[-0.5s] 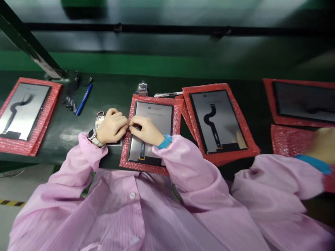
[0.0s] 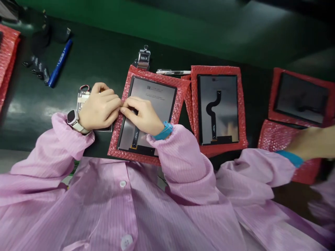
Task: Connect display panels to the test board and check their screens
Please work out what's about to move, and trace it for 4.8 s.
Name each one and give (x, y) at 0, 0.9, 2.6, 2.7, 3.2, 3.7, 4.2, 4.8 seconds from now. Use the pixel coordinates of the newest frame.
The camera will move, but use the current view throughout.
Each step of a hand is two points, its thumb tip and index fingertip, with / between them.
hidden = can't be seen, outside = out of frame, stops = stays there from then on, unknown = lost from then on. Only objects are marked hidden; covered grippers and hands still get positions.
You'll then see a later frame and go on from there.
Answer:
display panel with black flex cable: (148, 117) (153, 112) outside stops
display panel with black flex cable: (219, 109) (219, 109) (219, 109) (219, 109) (219, 109) (216, 108) (213, 117) (169, 128)
red bubble wrap sleeve: (219, 110) (219, 110) (219, 110) (219, 110) (219, 110) (217, 109) (214, 116) (166, 134)
left hand: (121, 108)/(117, 112) (139, 127)/(141, 95) unknown
right hand: (120, 108)/(126, 114) (187, 65)/(179, 72) (135, 74)/(143, 46) (135, 73)/(141, 46) (147, 64)/(160, 43) (195, 140)/(201, 140) (187, 151)/(180, 151) (188, 155)/(192, 143)

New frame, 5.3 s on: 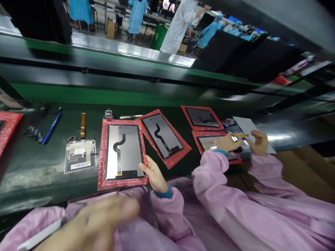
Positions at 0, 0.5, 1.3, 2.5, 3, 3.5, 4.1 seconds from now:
white pen: (131, 116) (131, 116) (124, 120) (121, 128) (126, 124) (120, 127) (69, 123)
right hand: (139, 161)/(136, 155) (138, 128)/(133, 120) (122, 124)/(115, 123) (124, 130)/(119, 145) (121, 120)/(118, 132) (113, 130)/(114, 134) (117, 127)/(116, 131)

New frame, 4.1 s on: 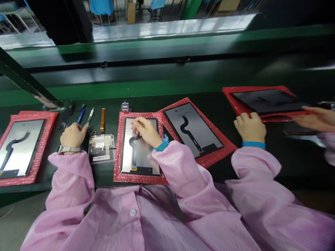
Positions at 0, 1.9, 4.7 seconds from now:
blue marker: (81, 116) (161, 158) (155, 118)
left hand: (87, 126)/(81, 130) (122, 169)/(129, 162) (123, 148)/(123, 130)
right hand: (133, 121)/(132, 125) (143, 148)/(143, 148) (139, 112)/(134, 109)

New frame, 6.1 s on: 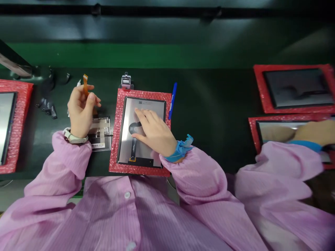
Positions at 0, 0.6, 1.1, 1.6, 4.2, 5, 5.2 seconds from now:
left hand: (95, 93)/(93, 88) (106, 101)/(110, 100) (117, 116)/(117, 121) (121, 124)/(118, 129) (94, 146)/(94, 137) (97, 147)/(106, 134) (97, 147)/(106, 134)
right hand: (132, 133)/(134, 110) (135, 121)/(135, 100) (130, 122)/(126, 131) (120, 129)/(123, 133) (153, 99)/(151, 92) (155, 102)/(153, 94) (160, 97)/(158, 91)

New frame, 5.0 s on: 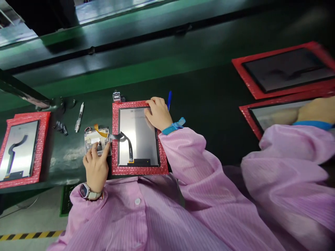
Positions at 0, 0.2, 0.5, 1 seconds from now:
left hand: (102, 156)/(109, 143) (102, 155)/(108, 143) (119, 159)/(123, 152) (124, 160)/(124, 153)
right hand: (147, 110)/(145, 104) (150, 105)/(148, 100) (150, 105)/(148, 107) (150, 102)/(148, 103)

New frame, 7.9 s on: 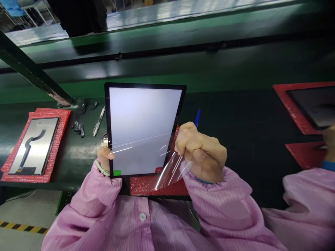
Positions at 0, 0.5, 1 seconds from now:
clear protective film: (154, 159) (153, 154) (168, 115)
left hand: (113, 153)/(119, 141) (110, 149)/(119, 135) (124, 137)/(131, 118)
right hand: (188, 150)/(174, 149) outside/(279, 143) (190, 121)/(185, 124)

